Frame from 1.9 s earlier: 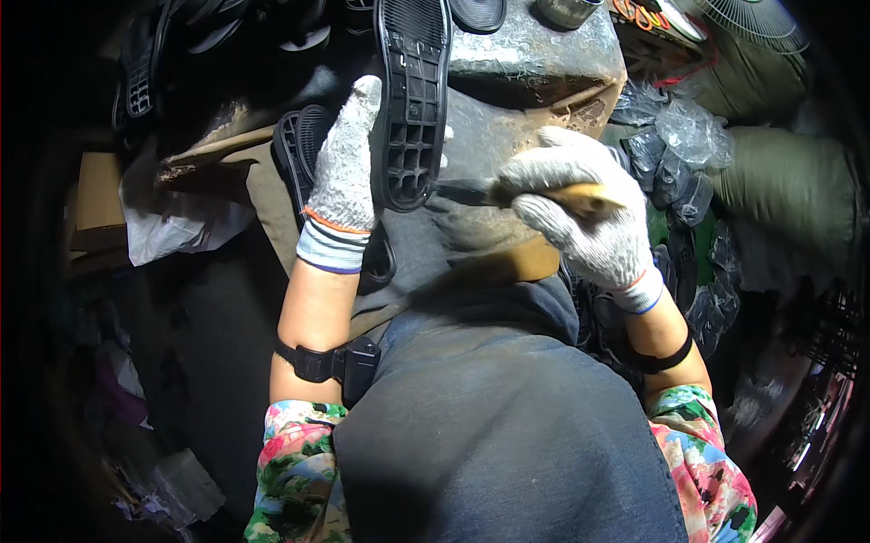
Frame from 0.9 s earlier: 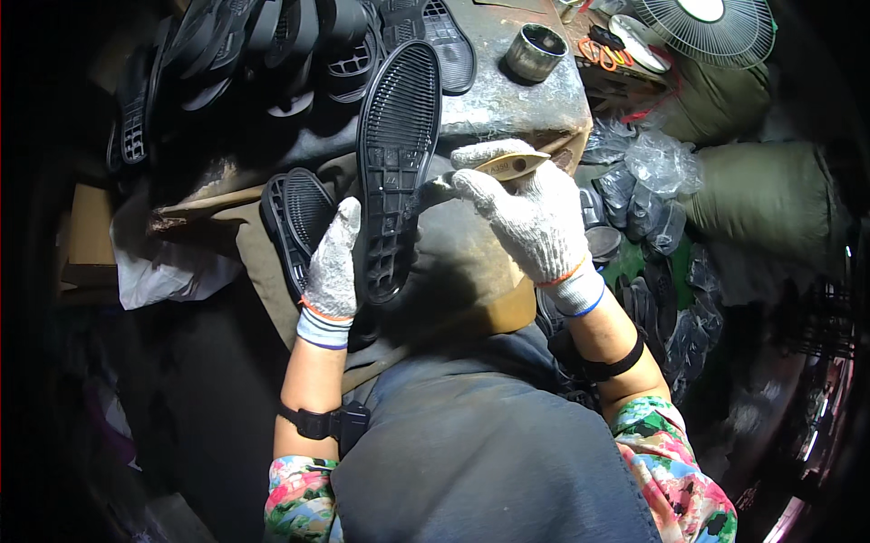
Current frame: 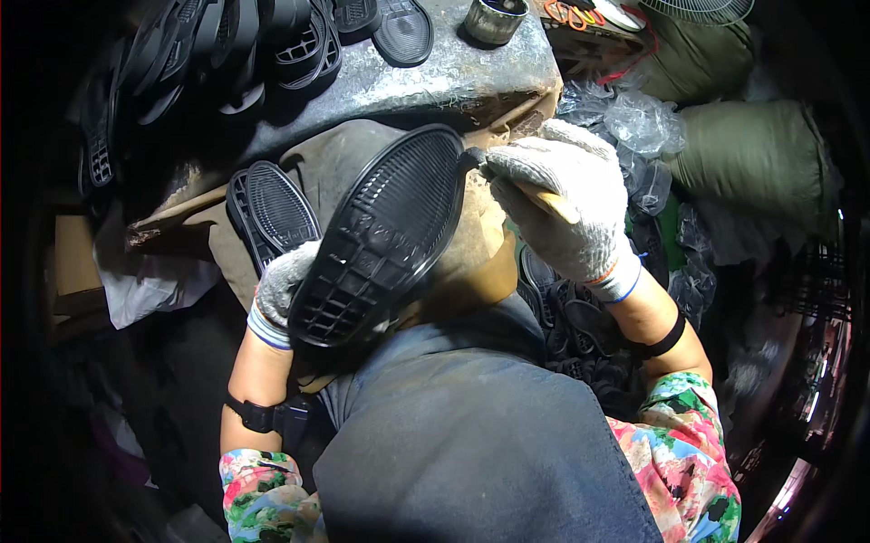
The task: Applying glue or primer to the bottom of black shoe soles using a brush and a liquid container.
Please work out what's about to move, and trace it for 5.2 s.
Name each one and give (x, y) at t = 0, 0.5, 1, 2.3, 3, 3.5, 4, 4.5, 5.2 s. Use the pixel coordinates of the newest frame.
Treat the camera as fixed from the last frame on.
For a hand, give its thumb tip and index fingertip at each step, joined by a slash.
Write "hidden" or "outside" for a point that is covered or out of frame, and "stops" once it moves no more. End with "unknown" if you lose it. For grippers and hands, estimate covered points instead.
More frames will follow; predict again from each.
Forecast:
wooden-handled brush: (523, 183) (518, 161) (561, 107) outside outside (492, 0) (445, 79) (450, 166) (473, 73)
black shoe sole: (381, 238) (366, 249) (122, 335) hidden hidden hidden hidden hidden hidden
black shoe sole: (288, 224) (288, 224) (288, 224) (288, 224) (362, 68) (393, 112) (393, 135) (366, 96) (409, 169)
left hand: (328, 257)/(359, 244) (333, 295)/(355, 275) (122, 382)/(120, 334) (291, 282)/(270, 264) (270, 116)/(372, 70) (321, 123)/(399, 123) (334, 144)/(408, 146) (313, 113)/(353, 95) (355, 169)/(405, 165)
right hand: (506, 180)/(498, 158) (506, 164)/(484, 134) (600, 127)/(587, 78) (534, 1)/outside (581, 2)/outside (504, 2)/outside (456, 71)/(441, 57) (425, 185)/(414, 163) (461, 85)/(454, 67)

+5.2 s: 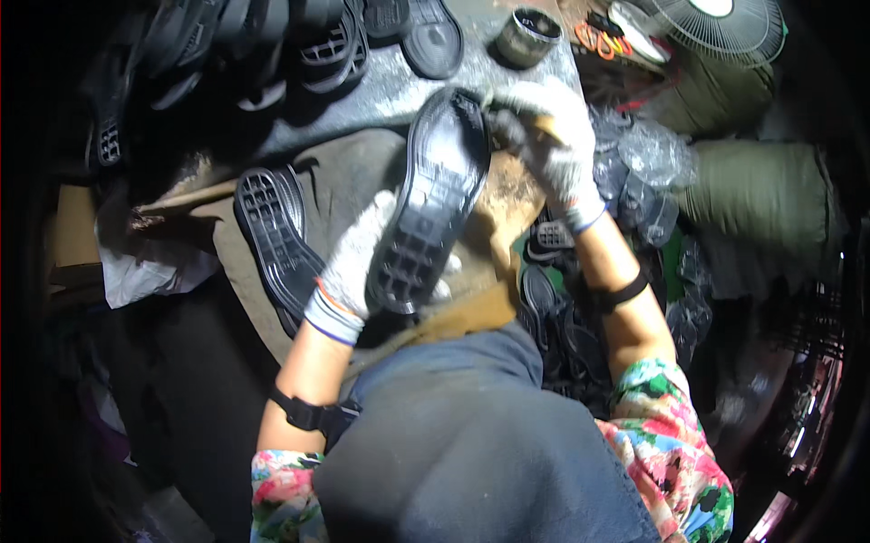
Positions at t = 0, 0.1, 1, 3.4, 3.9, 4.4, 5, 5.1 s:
wooden-handled brush: (514, 111) (489, 151) (505, 104) (543, 145) (501, 160) (449, 146) (425, 122) (436, 105)
black shoe sole: (431, 201) (425, 210) (415, 212) (397, 243) (375, 252) (394, 207) stops
left hand: (379, 199)/(429, 199) (375, 204)/(432, 209) (370, 215)/(415, 218) (378, 311)/(381, 270) (360, 321)/(359, 289) (352, 212)/(402, 219) (351, 214)/(395, 216) (360, 222)/(394, 219)
right hand: (499, 121)/(495, 103) (474, 149)/(469, 130) (500, 103)/(498, 102) (512, 150)/(510, 125) (475, 172)/(455, 145) (448, 149)/(432, 132) (419, 128)/(412, 116) (428, 116)/(428, 106)

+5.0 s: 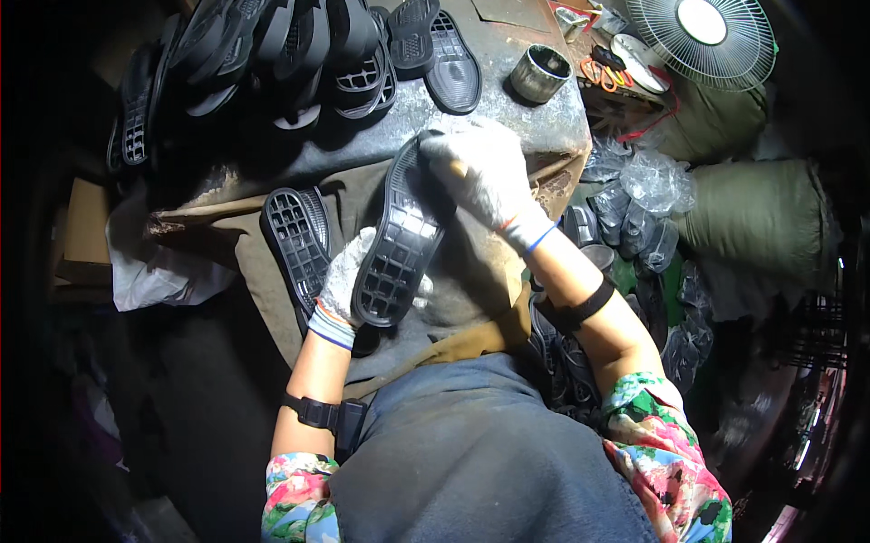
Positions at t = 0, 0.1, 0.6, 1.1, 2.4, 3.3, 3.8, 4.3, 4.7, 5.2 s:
wooden-handled brush: (446, 156) (456, 141) (462, 139) (427, 220) (487, 177) (507, 176) (596, 66) (594, 62) (623, 72) (540, 110)
black shoe sole: (405, 231) (407, 229) (398, 223) (382, 229) (161, 318) hidden hidden hidden hidden hidden
black shoe sole: (300, 258) (300, 258) (300, 258) (300, 258) (300, 258) (322, 283) (339, 249) (421, 136) (446, 150) (460, 204)
left hand: (373, 238)/(413, 242) (382, 246)/(412, 245) (367, 230)/(411, 238) (348, 237)/(398, 233) (146, 361)/(179, 309) (304, 241)/(313, 223) (274, 232)/(283, 218) (370, 180)/(402, 171) (387, 148)/(470, 148) (409, 197)/(466, 220)
right hand: (441, 162)/(435, 150) (449, 151)/(449, 142) (445, 142)/(446, 131) (423, 228)/(421, 205) (500, 193)/(483, 163) (533, 175)/(527, 144) (576, 66)/(577, 60) (597, 66)/(591, 54) (636, 79)/(629, 68) (550, 115)/(535, 93)

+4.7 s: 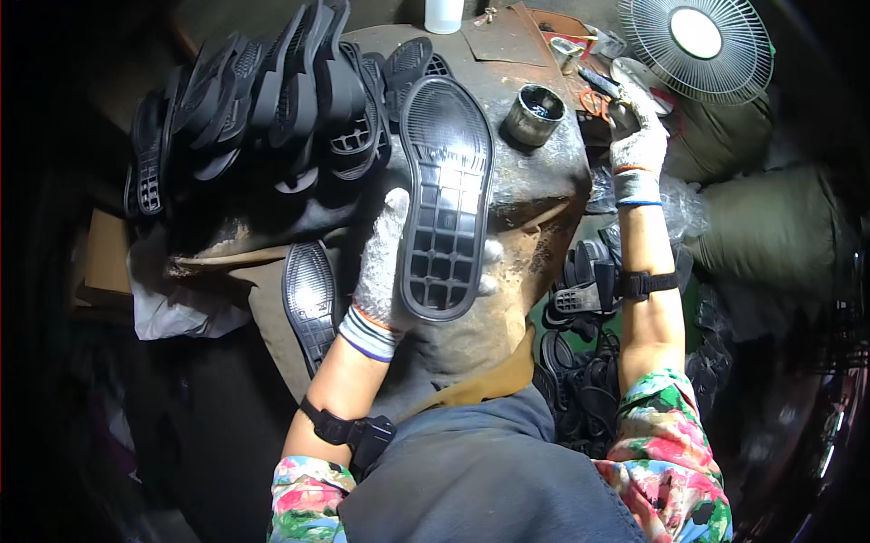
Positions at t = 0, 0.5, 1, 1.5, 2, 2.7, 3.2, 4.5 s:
wooden-handled brush: (623, 95) (538, 147) (504, 276) (532, 211) (498, 225) (505, 236) (477, 222) (475, 255)
black shoe sole: (444, 197) (465, 247) (447, 213) (437, 232) (449, 280) (438, 277) (427, 274) (431, 256)
left hand: (387, 197)/(468, 193) (414, 242)/(472, 264) (399, 214)/(454, 207) (396, 235)/(435, 233) (406, 277)/(455, 279) (428, 296)/(445, 289) (400, 281)/(435, 281) (403, 251)/(456, 254)
right hand: (636, 101)/(629, 90) (550, 151)/(532, 130) (497, 274)/(489, 250) (516, 222)/(512, 206) (477, 232)/(467, 212) (490, 230)/(496, 228) (469, 211)/(464, 211) (465, 257)/(466, 240)

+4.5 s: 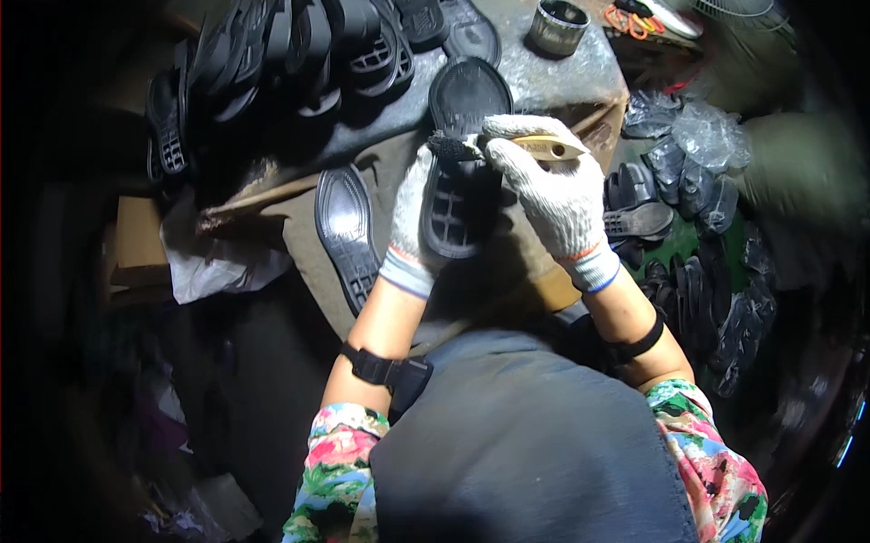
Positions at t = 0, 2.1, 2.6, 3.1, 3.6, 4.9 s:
wooden-handled brush: (506, 148) (543, 144) (532, 130) (534, 133) (605, 28) (623, 6)
black shoe sole: (462, 160) (432, 242) (395, 259) hidden hidden hidden
black shoe sole: (349, 238) (349, 238) (349, 238) (349, 238) (349, 238) (482, 130)
left hand: (433, 159)/(489, 158) (430, 305)/(435, 259) (342, 278)/(372, 276) (227, 347)/(240, 307) (371, 287)/(343, 281) (423, 126)/(494, 118)
right hand: (495, 149)/(494, 134) (521, 153)/(508, 130) (542, 133)/(521, 110) (543, 144)/(528, 121) (599, 38)/(599, 18) (635, 11)/(624, 2)

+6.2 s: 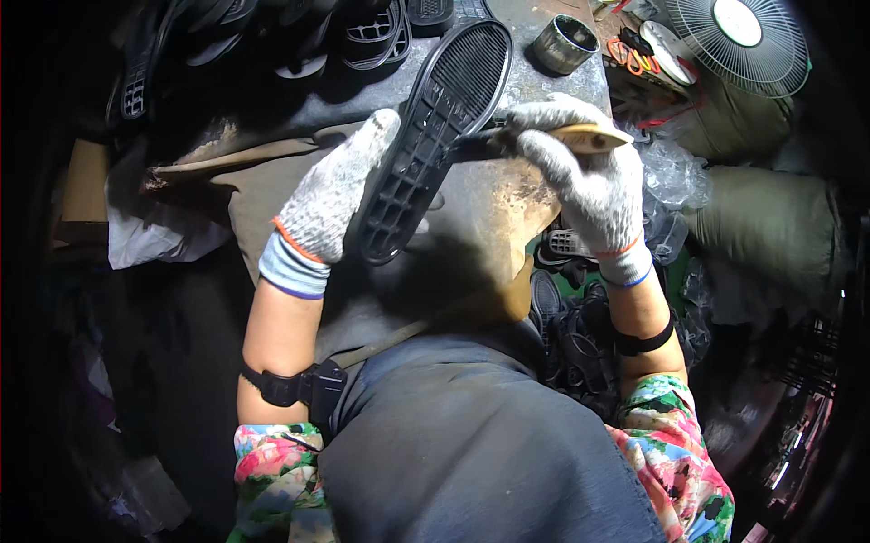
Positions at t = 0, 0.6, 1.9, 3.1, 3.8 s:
wooden-handled brush: (551, 138) (494, 144) (475, 173) (508, 165) (557, 175)
black shoe sole: (432, 143) (432, 210) (428, 201) (398, 99) (388, 262)
left hand: (409, 165)/(415, 124) (379, 201)/(442, 201) (428, 232)/(442, 210) (345, 154)/(381, 134) (384, 322)/(389, 276)
right hand: (528, 143)/(524, 125) (478, 140)/(469, 119) (470, 170)/(467, 152) (463, 182)/(480, 158) (531, 181)/(537, 156)

